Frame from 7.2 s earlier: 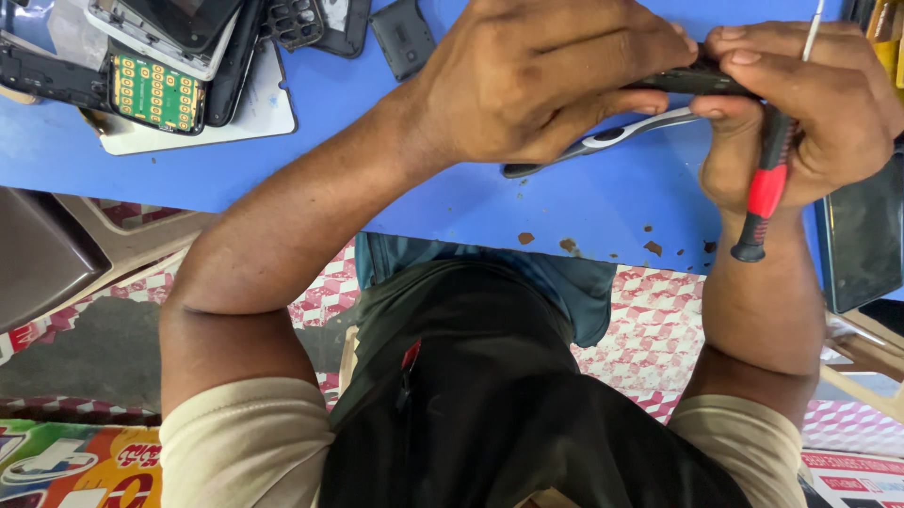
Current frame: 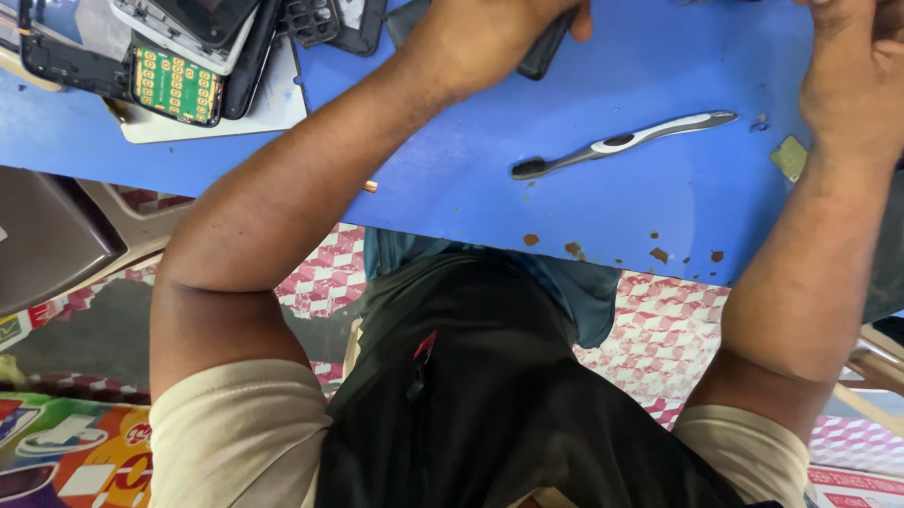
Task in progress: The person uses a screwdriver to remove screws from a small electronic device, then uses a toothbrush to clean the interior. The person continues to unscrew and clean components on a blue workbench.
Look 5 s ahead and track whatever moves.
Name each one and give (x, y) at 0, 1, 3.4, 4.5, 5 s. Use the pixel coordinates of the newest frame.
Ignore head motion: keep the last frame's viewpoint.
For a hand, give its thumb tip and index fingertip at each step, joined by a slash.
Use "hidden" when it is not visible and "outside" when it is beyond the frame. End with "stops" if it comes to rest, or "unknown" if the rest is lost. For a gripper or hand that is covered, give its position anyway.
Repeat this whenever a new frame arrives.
black keypad phone: (548, 42) (590, 48) (609, 91) (586, 58) (586, 55)
red and black screwdriver: hidden (820, 35) hidden (752, 169) (748, 170)
left hand: outside/(588, 5) (645, 59)/(641, 42) (637, 16)/(643, 93) outside/(636, 27) outside/(621, 37)
right hand: outside (853, 65)/(820, 49) unknown

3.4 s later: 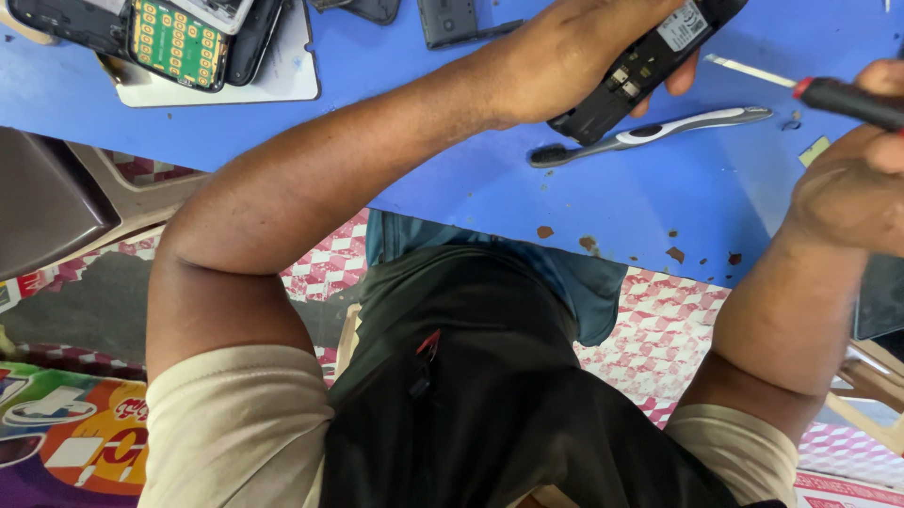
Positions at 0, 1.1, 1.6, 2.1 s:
black keypad phone: (647, 63) (619, 29) stops
left hand: outside/(682, 70) outside outside/(660, 7) outside

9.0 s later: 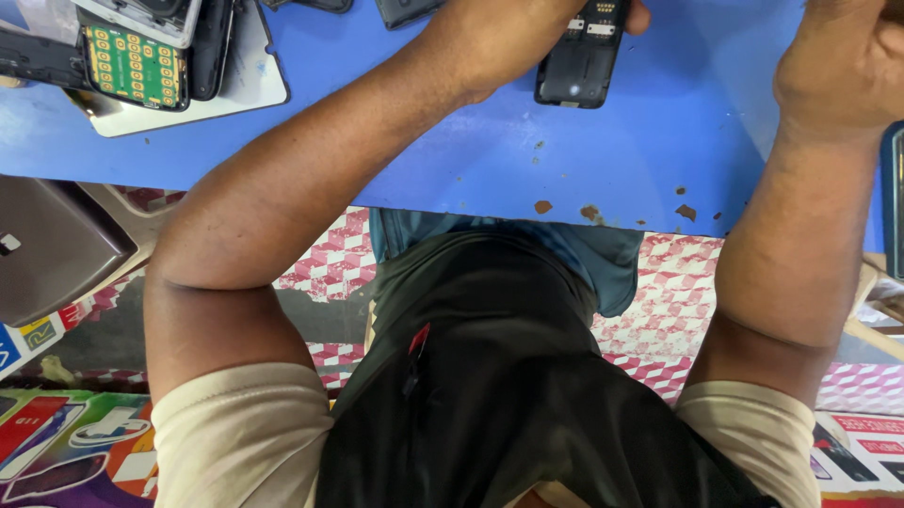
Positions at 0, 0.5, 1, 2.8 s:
green and black screwdriver: hidden hidden (828, 24) (769, 84)

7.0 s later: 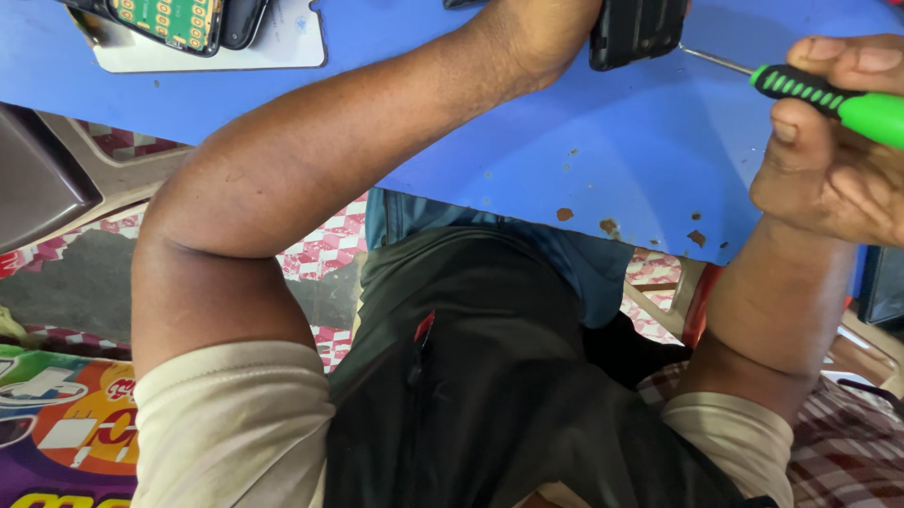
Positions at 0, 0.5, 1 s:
green and black screwdriver: (840, 103) (843, 96) (830, 80)
right hand: (786, 97)/(846, 57) (794, 98)/(849, 50) (769, 71)/(809, 38)

